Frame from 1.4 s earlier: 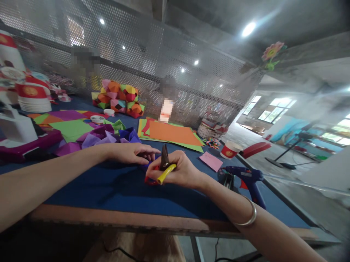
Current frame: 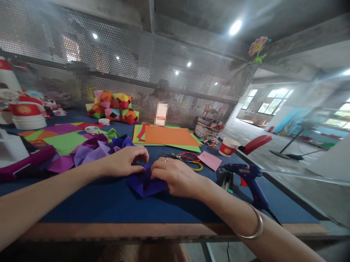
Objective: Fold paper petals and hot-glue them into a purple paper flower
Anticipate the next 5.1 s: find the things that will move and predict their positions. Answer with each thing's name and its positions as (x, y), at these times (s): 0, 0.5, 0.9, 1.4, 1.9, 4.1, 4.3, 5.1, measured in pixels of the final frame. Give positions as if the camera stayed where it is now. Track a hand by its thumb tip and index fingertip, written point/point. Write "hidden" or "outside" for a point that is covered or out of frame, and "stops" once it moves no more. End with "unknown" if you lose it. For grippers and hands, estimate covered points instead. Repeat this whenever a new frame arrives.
dark violet folded paper: (146, 182) (151, 180) (152, 180) (152, 175) (147, 178) (153, 176) (157, 179) (162, 185)
left hand: (144, 170)/(146, 166) (144, 187)/(140, 184) (143, 185)/(141, 191) (134, 193)/(156, 196) (131, 202)/(151, 200) (139, 199)/(153, 197) (139, 192)/(148, 193) (138, 195)/(155, 193)
right hand: (163, 178)/(152, 182) (165, 180)/(157, 186) (164, 193)/(159, 194) (160, 188)/(162, 188) (149, 183)/(155, 182) (164, 167)/(160, 161) (173, 178)/(157, 174) (177, 196)/(165, 196)

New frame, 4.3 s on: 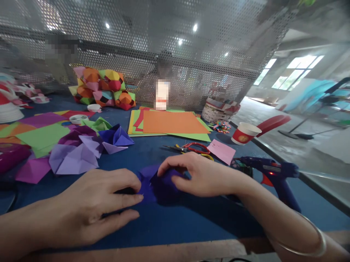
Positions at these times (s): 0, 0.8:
dark violet folded paper: (156, 184) (164, 193)
left hand: (134, 205)/(146, 204) (132, 210)/(155, 204)
right hand: (177, 182)/(157, 177) (184, 206)/(168, 208)

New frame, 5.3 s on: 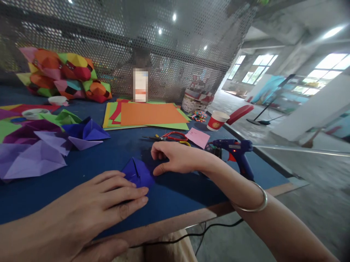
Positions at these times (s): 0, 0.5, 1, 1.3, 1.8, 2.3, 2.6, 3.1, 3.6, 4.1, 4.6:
dark violet folded paper: hidden hidden (137, 175) (145, 183) (150, 189) (150, 187) (152, 184) (151, 184) (149, 186) (149, 190) (147, 189)
right hand: (153, 174)/(155, 161) (154, 159)/(153, 165) (155, 176)/(145, 160) (156, 192)/(134, 157) (160, 191)/(156, 174) (163, 197)/(158, 179) (163, 198)/(157, 178) (155, 196)/(157, 180) (156, 202)/(155, 179) (160, 203)/(155, 179) (151, 169)/(156, 166)

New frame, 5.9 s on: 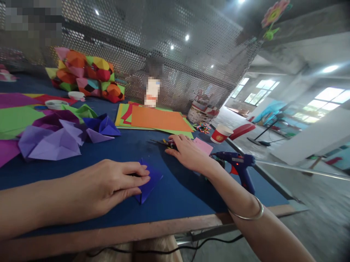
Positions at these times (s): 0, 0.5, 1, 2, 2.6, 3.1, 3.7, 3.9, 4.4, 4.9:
dark violet folded paper: (148, 180) (146, 182) (144, 184) (143, 184) (143, 183) (140, 187) stops
red and yellow handled scissors: (169, 143) (168, 163) (166, 168) (167, 167) (177, 153) (166, 169) (161, 174) (162, 175) (167, 168) (163, 174)
right hand: (167, 150)/(169, 142) (156, 142)/(151, 151) (154, 148)/(152, 154) (157, 145)/(162, 152) (167, 139)/(171, 144) (154, 148)/(161, 155) (146, 153)/(153, 160) (147, 154)/(154, 161) (153, 148)/(160, 154) (152, 154)/(156, 159)

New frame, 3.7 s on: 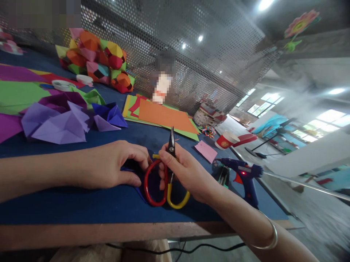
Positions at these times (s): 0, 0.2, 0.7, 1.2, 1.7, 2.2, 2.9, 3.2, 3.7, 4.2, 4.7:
dark violet folded paper: (143, 185) (143, 184) (145, 185) (145, 186) (150, 181) (147, 176) (149, 116) (149, 125) (145, 124) (141, 124) (152, 117)
red and yellow handled scissors: (168, 173) (169, 174) (175, 168) (170, 174) (188, 152) (183, 152) (192, 152) stops
left hand: (146, 181)/(145, 181) (146, 181)/(145, 181) (143, 180)/(148, 183) (143, 180)/(148, 184) (145, 180)/(153, 177) (146, 177)/(158, 152) (148, 109)/(149, 98) (142, 118)/(147, 108) (140, 116)/(147, 111) (147, 106)/(135, 119) (153, 126)/(145, 118)
right hand: (157, 150)/(163, 158) (157, 151)/(163, 159) (165, 145)/(170, 153) (162, 152)/(165, 158) (183, 135)/(184, 134) (180, 136)/(179, 129) (152, 112)/(146, 115) (149, 129)/(146, 131) (150, 132)/(144, 131) (150, 136)/(145, 137) (155, 129)/(152, 131)

